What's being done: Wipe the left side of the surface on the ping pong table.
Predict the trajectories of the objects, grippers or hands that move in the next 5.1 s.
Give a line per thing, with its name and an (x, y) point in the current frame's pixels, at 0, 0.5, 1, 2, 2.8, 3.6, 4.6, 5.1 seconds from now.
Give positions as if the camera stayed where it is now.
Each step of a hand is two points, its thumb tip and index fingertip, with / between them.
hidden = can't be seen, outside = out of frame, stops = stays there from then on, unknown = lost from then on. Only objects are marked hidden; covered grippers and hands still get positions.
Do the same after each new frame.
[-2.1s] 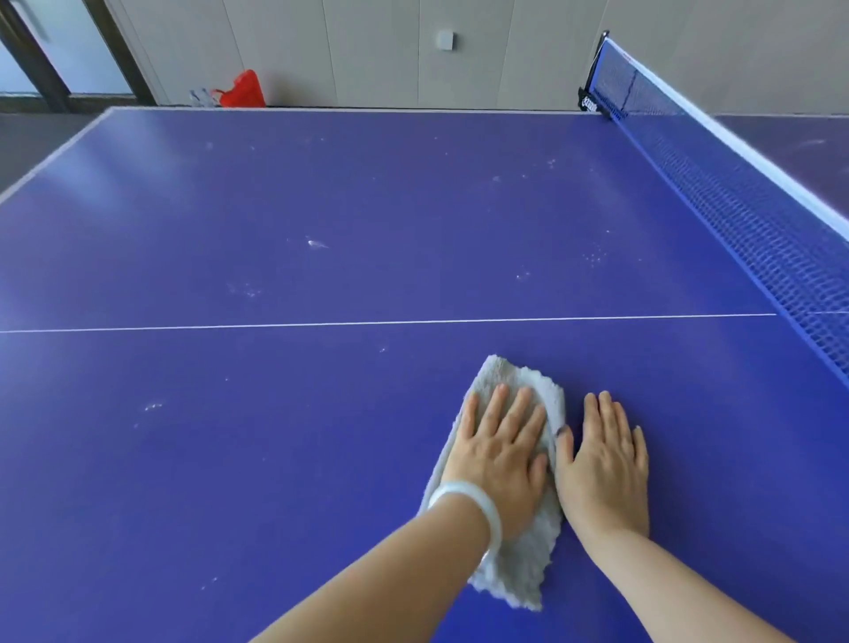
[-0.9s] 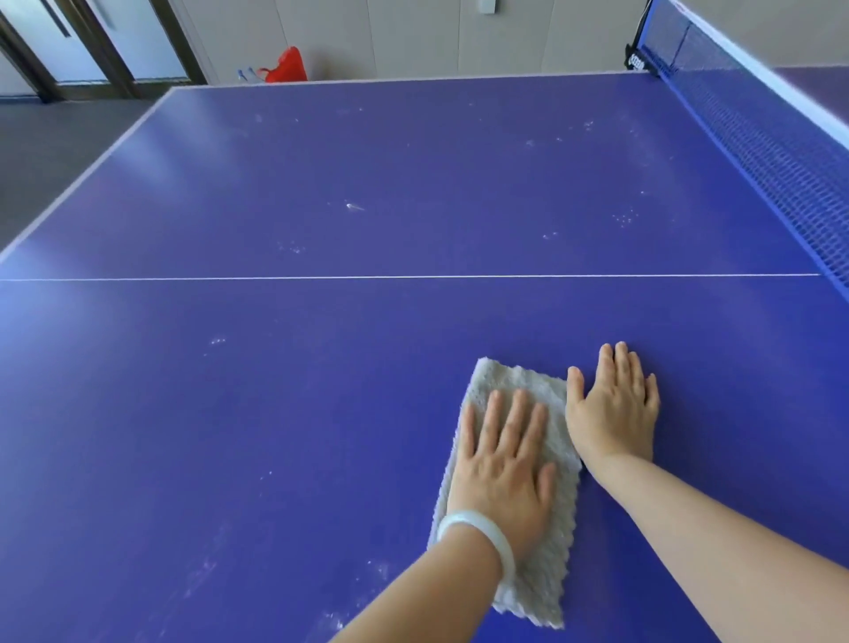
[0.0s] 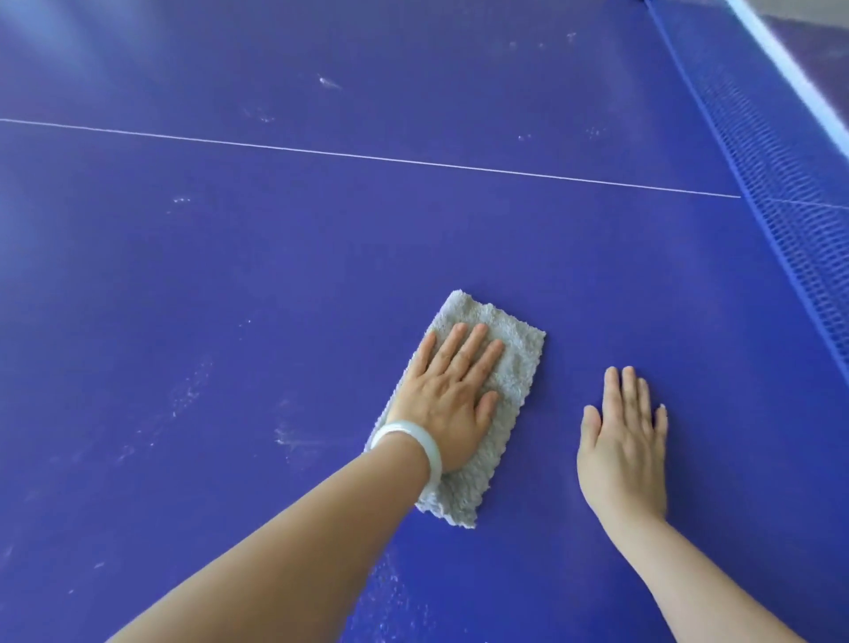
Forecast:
gray cleaning cloth: (459, 403) (517, 529) (535, 525) outside outside outside (237, 455) outside
left hand: (490, 385)/(493, 333) (555, 505)/(553, 441) (549, 484)/(528, 421) outside/(560, 568) outside outside/(460, 637) (254, 438)/(229, 382) outside/(303, 621)
right hand: (595, 412)/(618, 377) (593, 407)/(616, 374) (579, 404)/(616, 371) (629, 561)/(637, 509) (594, 577)/(632, 518) (599, 580)/(636, 525) (440, 525)/(482, 474) (451, 517)/(483, 467)

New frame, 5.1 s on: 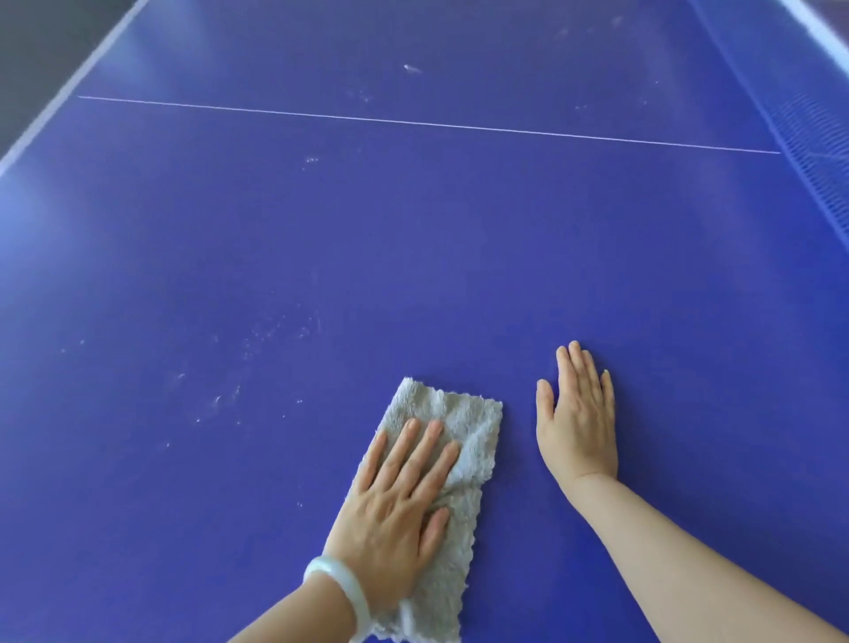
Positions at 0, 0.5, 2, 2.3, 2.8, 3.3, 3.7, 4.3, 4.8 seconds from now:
gray cleaning cloth: (422, 509) (477, 381) (417, 245) (433, 237) (364, 205) (323, 160) (443, 241) (435, 307) (447, 305)
left hand: (438, 506)/(447, 442) (499, 377)/(494, 328) (431, 236)/(425, 199) (451, 224)/(438, 198) (380, 188)/(365, 165) (337, 142)/(319, 122) (465, 231)/(444, 198) (456, 297)/(431, 258) (467, 300)/(457, 257)
right hand: (547, 385)/(568, 352) (546, 383)/(565, 349) (490, 188)/(514, 167) (488, 192)/(514, 169) (489, 195)/(513, 175) (490, 194)/(515, 173) (490, 194)/(514, 173) (489, 191)/(513, 170) (479, 262)/(479, 230)

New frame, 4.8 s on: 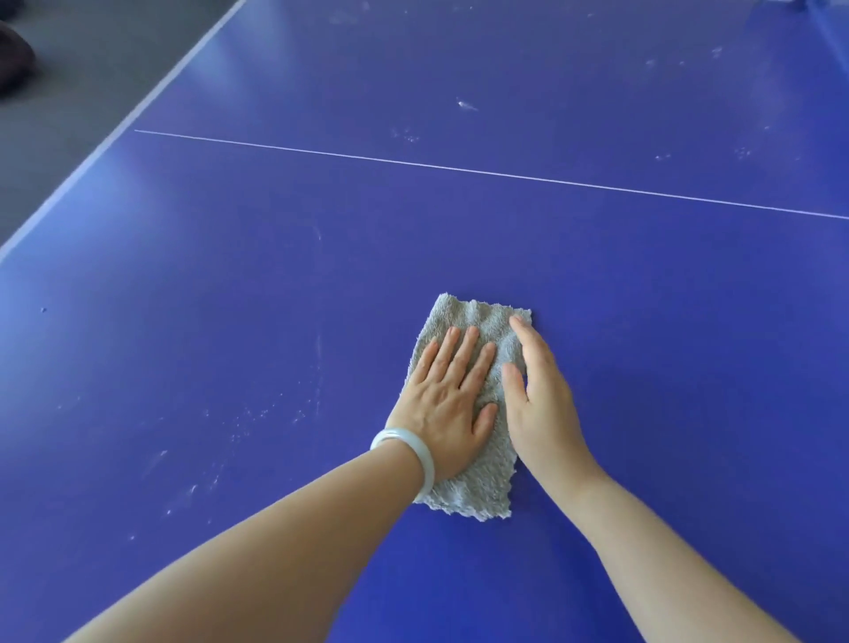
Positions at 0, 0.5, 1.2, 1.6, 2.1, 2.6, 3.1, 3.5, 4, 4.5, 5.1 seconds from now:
gray cleaning cloth: (468, 402) (465, 401) (426, 429) (542, 460) outside outside outside (232, 627) (123, 640) (251, 488) (376, 390)
left hand: (493, 401)/(487, 343) (270, 518)/(211, 425) (266, 530)/(208, 431) (267, 527)/(210, 429) (266, 530)/(211, 430) (262, 530)/(213, 429) (209, 505)/(190, 430) (79, 517)/(53, 458) (80, 529)/(57, 456) (76, 531)/(54, 456) (143, 457)/(98, 382)
right hand: (511, 361)/(516, 319) (422, 375)/(459, 326) (380, 400)/(420, 354) (514, 421)/(543, 380) (626, 599)/(657, 535) outside/(463, 617) outside/(298, 571) (203, 585)/(250, 518) (87, 605)/(150, 530) (216, 458)/(259, 407) (349, 361)/(382, 319)

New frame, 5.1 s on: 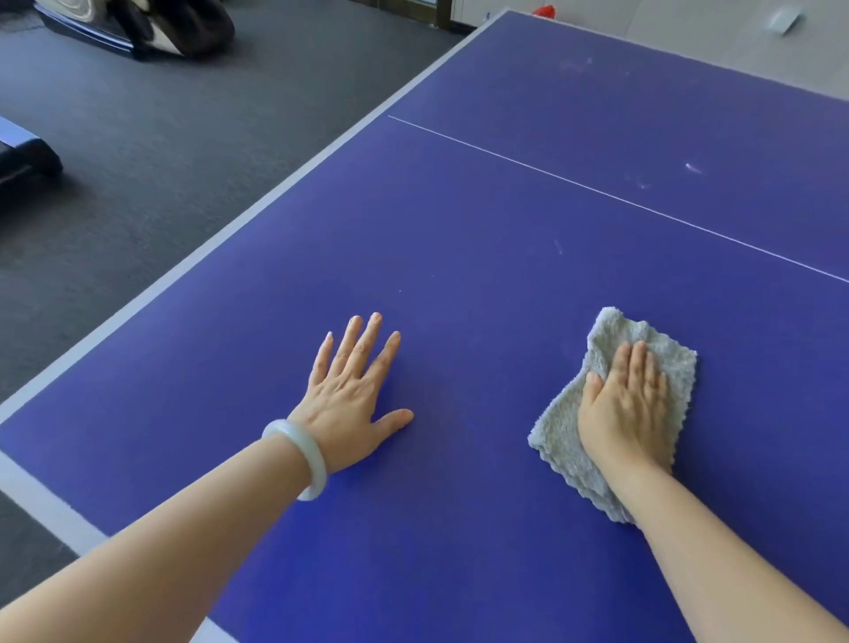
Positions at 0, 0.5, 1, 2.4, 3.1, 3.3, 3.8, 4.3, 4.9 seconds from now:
gray cleaning cloth: (618, 411) (489, 377) (518, 321) (612, 263) (531, 278) (560, 246) (472, 328) (446, 328) (429, 384)
left hand: (412, 404)/(394, 324) (428, 393)/(401, 295) (430, 395)/(402, 294) (446, 357)/(456, 255) (446, 357)/(453, 252) (445, 358)/(453, 254) (414, 327)/(409, 264) (467, 314)/(455, 272) (463, 361)/(427, 317)
right hand: (599, 375)/(638, 344) (460, 350)/(482, 308) (497, 293)/(519, 258) (587, 237)/(607, 214) (513, 262)/(504, 242) (541, 222)/(553, 197) (470, 280)/(476, 255) (513, 327)/(528, 297) (490, 340)/(509, 301)

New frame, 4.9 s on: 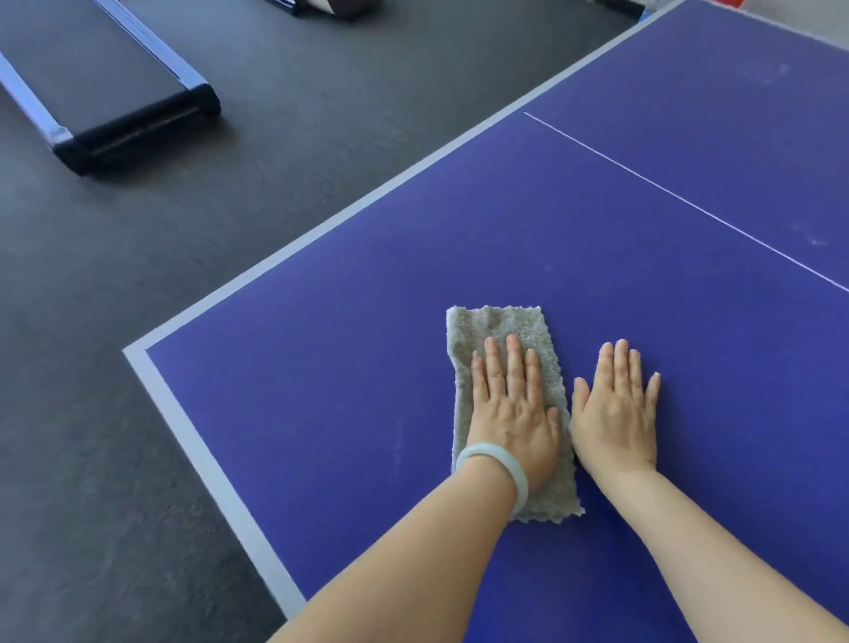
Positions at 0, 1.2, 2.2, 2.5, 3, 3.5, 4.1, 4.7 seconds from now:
gray cleaning cloth: (508, 408) (382, 576) (210, 366) (288, 435) (206, 364) (363, 541) (382, 446) (445, 430)
left hand: (548, 397)/(522, 342) (421, 589)/(399, 515) (239, 347)/(212, 312) (318, 411)/(291, 368) (225, 331)/(202, 302) (411, 561)/(392, 480) (361, 386)/(369, 339) (308, 321)/(322, 282)
right hand: (581, 380)/(613, 344) (522, 390)/(551, 346) (437, 394)/(487, 359) (436, 396)/(486, 361) (438, 394)/(487, 358) (438, 392)/(486, 357) (450, 391)/(479, 354) (410, 406)/(433, 361)

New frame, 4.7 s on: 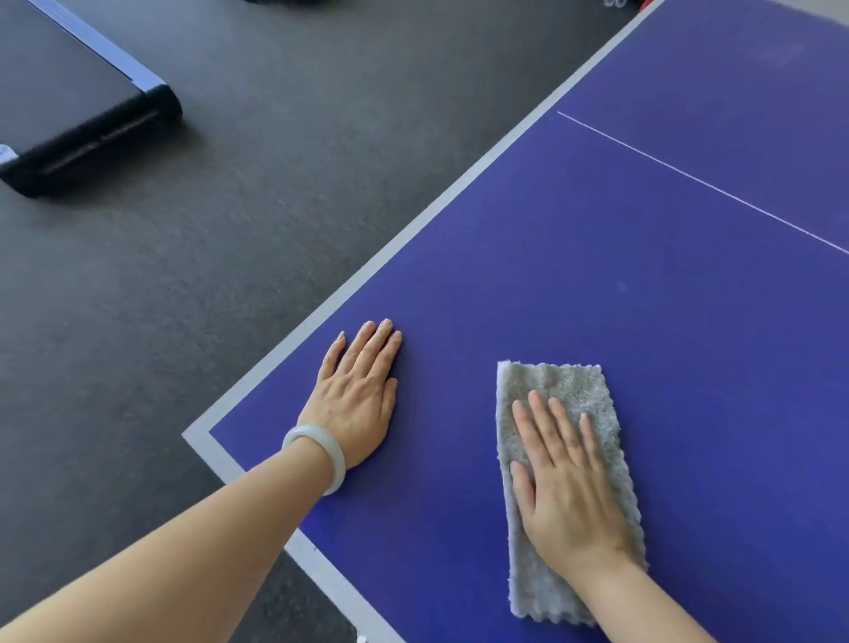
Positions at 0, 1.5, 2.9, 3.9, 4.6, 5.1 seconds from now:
gray cleaning cloth: (566, 484) (461, 252) (554, 273) (555, 167) (647, 290) (675, 325)
left hand: (388, 375)/(393, 328) (375, 269)/(367, 253) (478, 233)/(472, 192) (492, 234)/(484, 196) (490, 236)/(478, 203) (490, 236)/(479, 203)
right hand: (523, 461)/(531, 405) (430, 234)/(417, 205) (521, 250)/(526, 214) (532, 143)/(540, 122) (631, 256)/(642, 229) (654, 282)/(680, 252)

